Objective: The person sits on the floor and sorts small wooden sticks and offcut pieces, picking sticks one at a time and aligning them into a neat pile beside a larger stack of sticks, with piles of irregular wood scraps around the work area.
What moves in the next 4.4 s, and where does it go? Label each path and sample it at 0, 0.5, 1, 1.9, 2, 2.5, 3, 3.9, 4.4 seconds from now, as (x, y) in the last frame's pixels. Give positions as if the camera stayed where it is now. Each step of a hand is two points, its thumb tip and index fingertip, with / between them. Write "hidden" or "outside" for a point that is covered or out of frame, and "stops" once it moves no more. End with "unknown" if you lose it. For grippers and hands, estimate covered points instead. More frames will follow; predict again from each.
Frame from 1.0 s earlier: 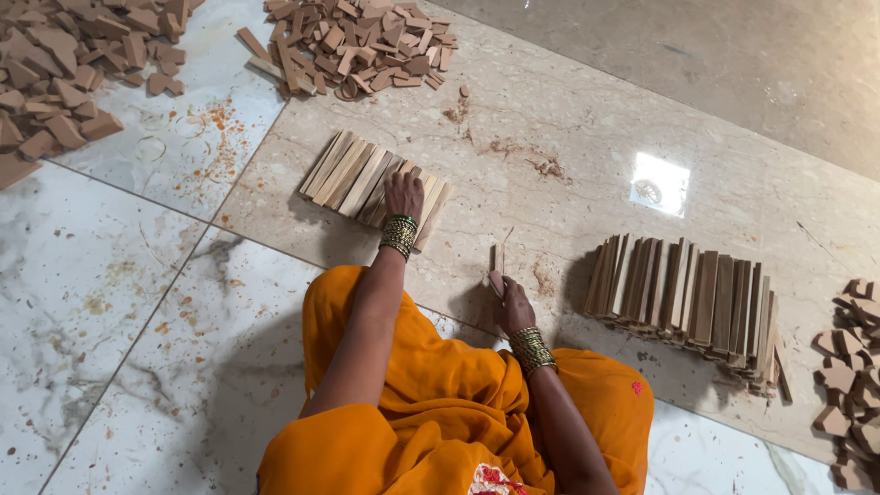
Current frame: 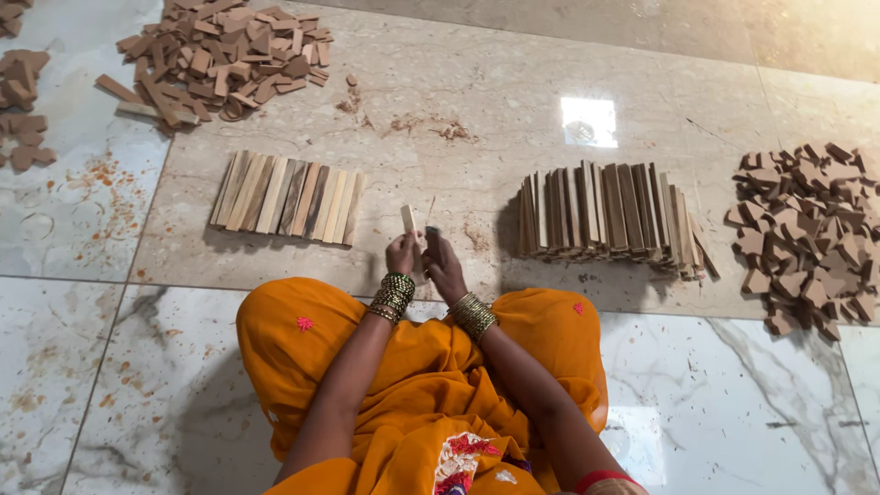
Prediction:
pale wooden stick: (411, 239) (434, 263) (428, 241) (273, 194) (275, 193) (277, 192) (279, 194) hidden hidden
small folded sandpaper piece: (433, 242) (443, 227) (472, 226) (470, 237) (473, 239) (471, 239) (470, 240) (479, 232) (626, 226)
left hand: (410, 213)/(426, 221) (435, 230)/(446, 225) (432, 219)/(444, 209) (280, 193)/(272, 187) (281, 192)/(274, 187) (283, 190)/(275, 186) (280, 180)/(277, 180) (311, 174)/(298, 164) (358, 205)/(349, 186)
right hand: (417, 249)/(424, 220) (451, 238)/(430, 198) (471, 235)/(476, 191) (472, 250)/(470, 208) (475, 252)/(472, 211) (474, 257)/(469, 215) (473, 258)/(468, 215) (473, 241)/(482, 216) (609, 226)/(644, 222)

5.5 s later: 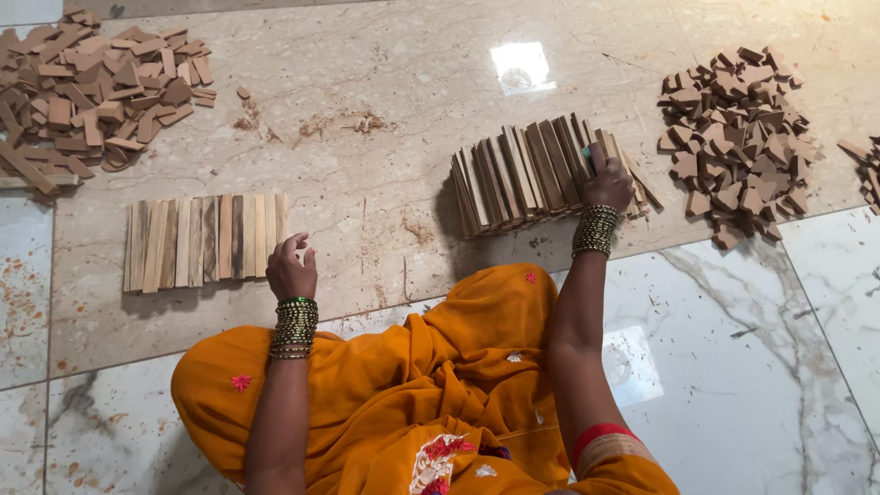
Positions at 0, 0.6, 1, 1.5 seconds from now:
small folded sandpaper piece: (593, 155) (603, 148) (611, 149) (450, 183)
brown wooden stick: (609, 162) (597, 155) (600, 155) (434, 186)
left hand: (314, 246)/(306, 229) (318, 245)/(310, 229) (320, 244)/(313, 228) (383, 230)/(385, 217)
right hand: (602, 171)/(611, 157) (589, 165)/(616, 156) (595, 166)/(622, 155) (439, 184)/(435, 176)

